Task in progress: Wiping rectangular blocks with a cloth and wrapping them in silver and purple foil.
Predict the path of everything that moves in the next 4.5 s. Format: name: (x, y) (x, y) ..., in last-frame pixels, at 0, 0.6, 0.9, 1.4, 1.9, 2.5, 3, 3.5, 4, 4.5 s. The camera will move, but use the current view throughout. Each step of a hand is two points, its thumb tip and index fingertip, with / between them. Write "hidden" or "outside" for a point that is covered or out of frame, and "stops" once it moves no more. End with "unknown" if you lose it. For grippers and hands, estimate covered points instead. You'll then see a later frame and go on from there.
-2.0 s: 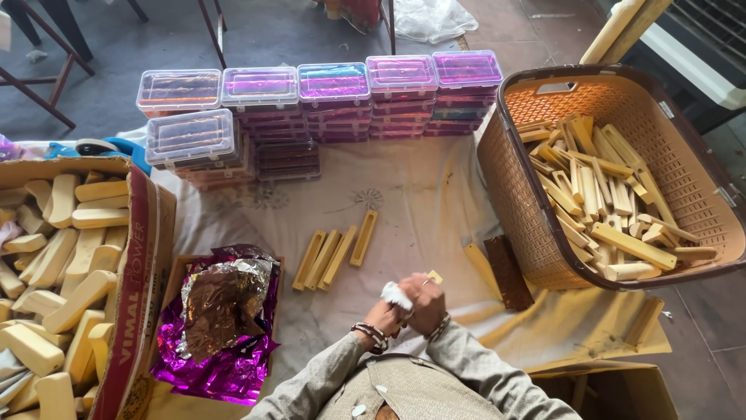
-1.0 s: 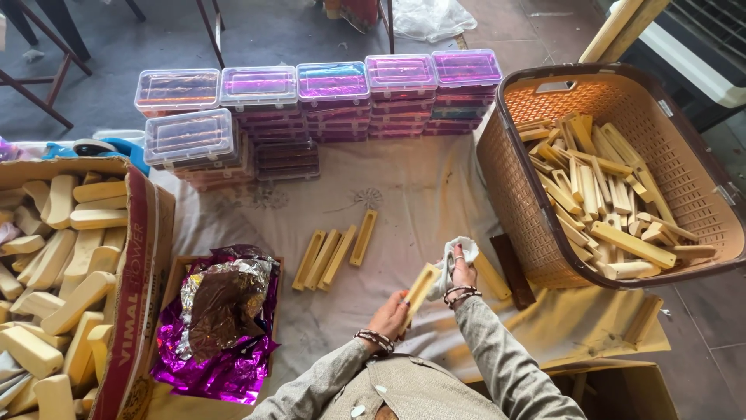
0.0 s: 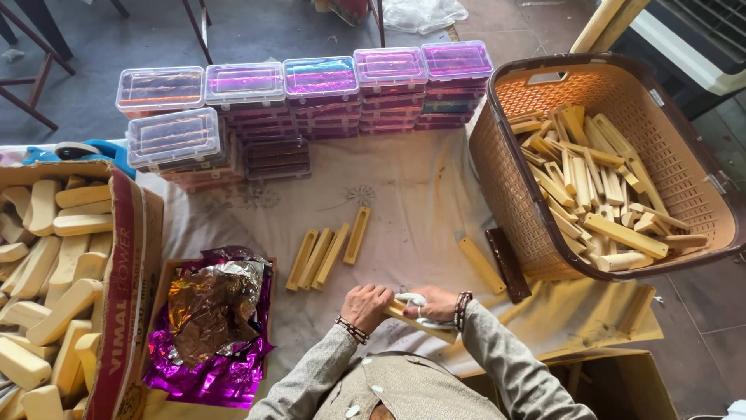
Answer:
white wiping cloth: (420, 308) (467, 272) (406, 306) (388, 305) (412, 295) (406, 308) (407, 275) (440, 278) (397, 296) (425, 286)
cream rectangular block: (414, 318) (356, 270) (348, 273) stops
cream rectangular block: (481, 265) (466, 258) (388, 307) (424, 292) (407, 273) (387, 309) (385, 281) (399, 285) (392, 292) (373, 270)
left hand: (392, 310)/(385, 298) (351, 288)/(340, 263) (388, 320)/(388, 276) (400, 306)/(403, 305) (395, 297)/(390, 284) (377, 306)/(375, 298) (374, 290)/(379, 294) (391, 297)/(395, 292) (379, 297)/(388, 265) (363, 289)/(352, 282)
right hand: (405, 314)/(401, 307) (474, 293)/(478, 268) (411, 318)/(404, 299) (391, 301)/(392, 293) (414, 270)/(407, 285) (398, 330)/(397, 312) (402, 278)/(414, 263) (453, 257)/(435, 269) (388, 311)/(392, 299) (419, 301)/(422, 288)

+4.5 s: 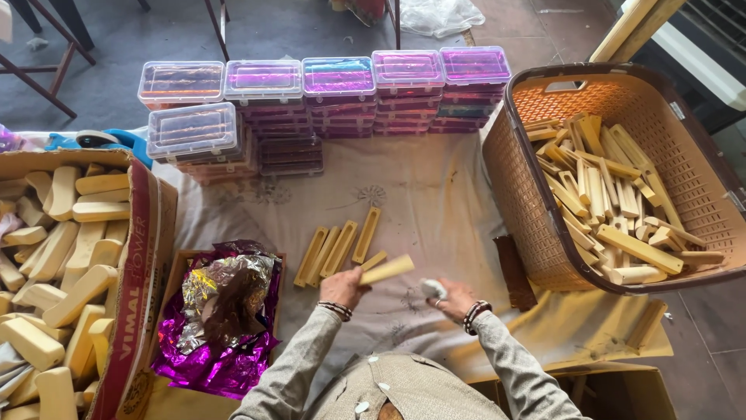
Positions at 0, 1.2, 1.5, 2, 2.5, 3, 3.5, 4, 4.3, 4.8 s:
white wiping cloth: (434, 289) (394, 290) (427, 269) (414, 297) (418, 307) (438, 299) stops
cream rectangular block: (372, 262) (372, 262) (372, 262) (372, 262) (372, 262) (372, 262) (376, 261) (379, 260) (374, 247) (376, 244)
cream rectangular block: (384, 271) (418, 272) (412, 294) (421, 268) (397, 304) (379, 236) (386, 234) (387, 274) (349, 274) (349, 274)
cream rectangular block: (310, 257) (310, 257) (310, 257) (310, 257) (310, 257) (310, 257) (310, 257) (310, 257) (310, 257) (321, 240)
cream rectangular block: (323, 255) (323, 255) (323, 255) (323, 255) (323, 255) (323, 255) (323, 255) (323, 255) (323, 255) (353, 238)
cream rectangular block: (339, 249) (339, 249) (339, 249) (339, 249) (339, 249) (336, 243) (332, 252) (339, 249) (333, 247) (332, 231)
cream rectangular block: (366, 234) (366, 234) (366, 234) (366, 234) (366, 234) (362, 215) (372, 215) (373, 245) (357, 241) (359, 245)
left hand: (371, 289)/(360, 282) (396, 291)/(400, 295) (401, 293)/(407, 300) (405, 303)/(406, 289) (378, 298)/(374, 294) (369, 249)/(357, 224) (359, 244)/(365, 217) (355, 283)/(365, 266) (309, 268)/(310, 255) (332, 257)/(319, 231)
right hand: (427, 304)/(431, 291) (398, 293)/(409, 277) (425, 271)/(421, 264) (411, 275)/(409, 269) (411, 325)/(412, 303) (436, 310)/(442, 296) stops

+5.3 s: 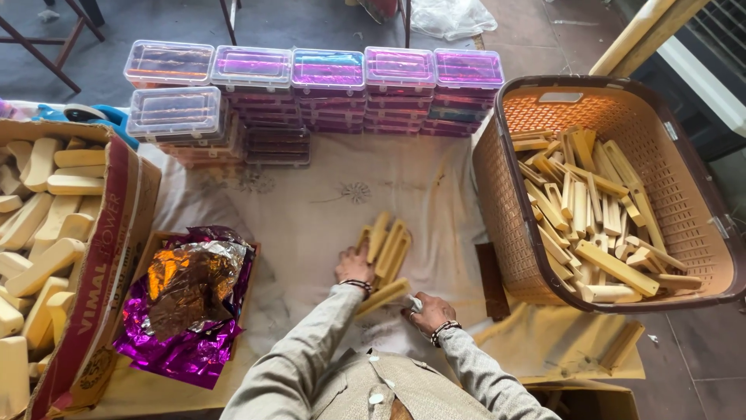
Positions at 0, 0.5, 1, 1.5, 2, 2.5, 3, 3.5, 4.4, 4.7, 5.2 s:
white wiping cloth: (414, 304) (418, 308) (442, 308) (466, 307) stops
cream rectangular block: (396, 257) (426, 268) (426, 268) (429, 266) (459, 253) stops
cream rectangular block: (382, 297) (383, 310) (383, 310) (367, 284) (399, 257) (350, 289) (349, 295) (345, 296) (340, 292) (337, 290) (344, 290)
cream rectangular block: (364, 240) (381, 251) (337, 280) (320, 277) (351, 290) (342, 304) (340, 306) (336, 308) (334, 302) (333, 300) (341, 300)
cream rectangular block: (388, 247) (404, 271) (404, 271) (415, 260) (446, 246) stops
cream rectangular block: (378, 237) (394, 263) (394, 263) (406, 254) (443, 237) stops
cream rectangular block: (393, 252) (428, 281) stops
left hand: (373, 263)/(363, 239) (369, 266)/(370, 252) (323, 296)/(321, 284) (312, 288)/(310, 280) (340, 296)/(339, 290) (338, 289)/(335, 273) (338, 317)/(328, 298) (324, 287)/(326, 291) (331, 308)/(326, 278) (236, 292)/(220, 269) (187, 307)/(189, 301)
right hand: (405, 312)/(416, 304) (417, 316)/(416, 297) (432, 304)/(449, 280) (362, 299)/(361, 271) (392, 269)/(400, 253) (357, 306)/(352, 280) (363, 297)/(366, 286) (356, 308)/(360, 296) (355, 303)/(351, 281) (354, 303)/(356, 278) (263, 285)/(255, 255)

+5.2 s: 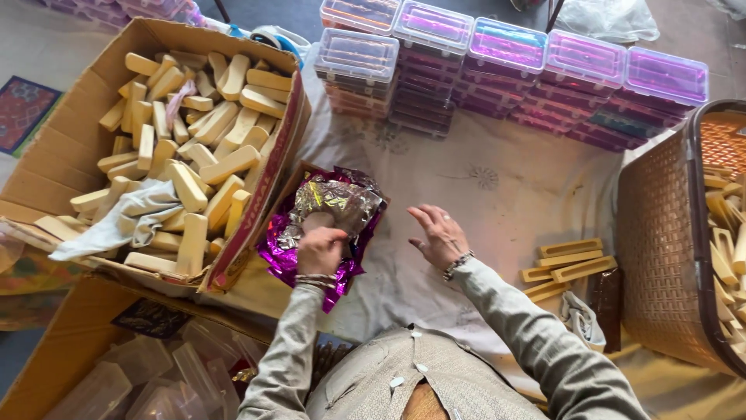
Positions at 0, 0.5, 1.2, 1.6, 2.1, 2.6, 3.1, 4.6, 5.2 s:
copper and silver foil sheet: (339, 208) (339, 212) (363, 222) (462, 223) (447, 219) (436, 222) (427, 219) (473, 227) (473, 227)
left hand: (338, 238)/(341, 233) (327, 230)/(325, 226) (331, 234)/(313, 207) (333, 231)/(317, 207) (458, 284)/(480, 256) (456, 276)/(467, 266) (410, 253)/(418, 252) (452, 256)/(444, 240) (447, 288)/(451, 266)
right hand: (411, 241)/(412, 210) (382, 236)/(373, 230) (409, 219)/(406, 217) (498, 249)/(498, 246) (477, 277)/(479, 275) (460, 292)/(457, 281) (487, 290)/(485, 262) (492, 271)/(501, 252) (476, 277)/(476, 253)

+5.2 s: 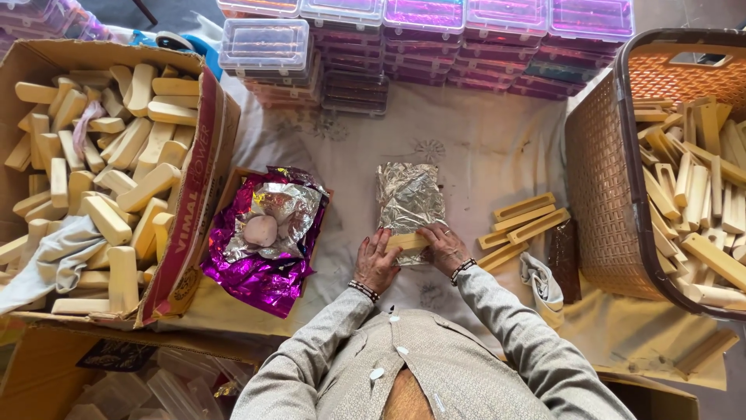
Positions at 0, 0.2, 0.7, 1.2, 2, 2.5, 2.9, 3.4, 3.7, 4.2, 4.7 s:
copper and silver foil sheet: (410, 207) (410, 207) (410, 201) (409, 202) (405, 200) (410, 207) (410, 215) (411, 214) (413, 215) (413, 213) (412, 226)
left hand: (400, 268)/(399, 247) (400, 268)/(401, 245) (396, 247)/(395, 242) (391, 221)/(392, 220) (399, 236)/(402, 220) (398, 230)/(398, 224) (398, 250)/(393, 228) (391, 242)/(394, 225) (391, 232)/(390, 221) (390, 231)/(400, 221) (393, 235)/(396, 228)
right hand: (423, 253)/(417, 230) (426, 253)/(419, 228) (426, 249)/(426, 225) (433, 230)/(429, 219) (422, 235)/(421, 220) (435, 235)/(424, 223) (435, 236)/(438, 232) (433, 246)/(431, 231) (433, 234)/(430, 227) (444, 239)/(429, 222) (439, 247)/(425, 230)

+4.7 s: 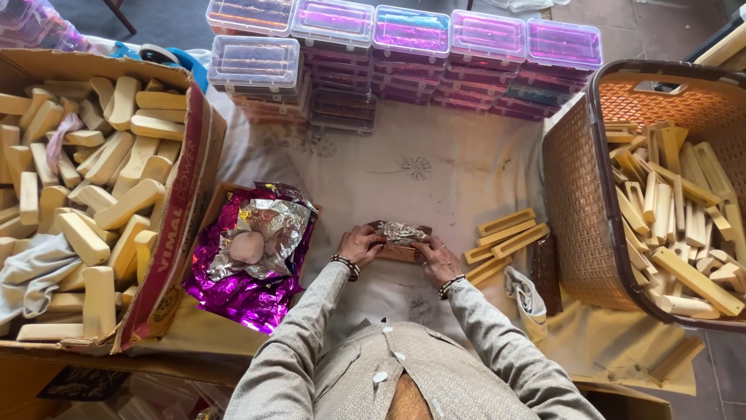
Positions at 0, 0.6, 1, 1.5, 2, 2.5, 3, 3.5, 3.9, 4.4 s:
copper and silver foil sheet: (400, 239) (397, 240) (398, 249) (399, 249) (397, 256) (398, 259) (399, 260) (399, 258) (399, 258) (400, 265)
left hand: (381, 247)/(384, 241) (384, 258)/(385, 239) (384, 250)/(384, 242) (387, 245)/(385, 240) (376, 253)/(377, 242) (378, 251)/(380, 245) (377, 258)/(379, 245) (385, 265)/(383, 250) (370, 258)/(382, 251) (381, 275)/(381, 252)
right hand: (427, 259)/(413, 243) (415, 266)/(415, 245) (423, 261)/(414, 248) (420, 257)/(416, 246) (428, 268)/(413, 251) (419, 260)/(415, 251) (420, 265)/(416, 253) (419, 265)/(419, 251) (432, 273)/(419, 251) (431, 264)/(424, 259)

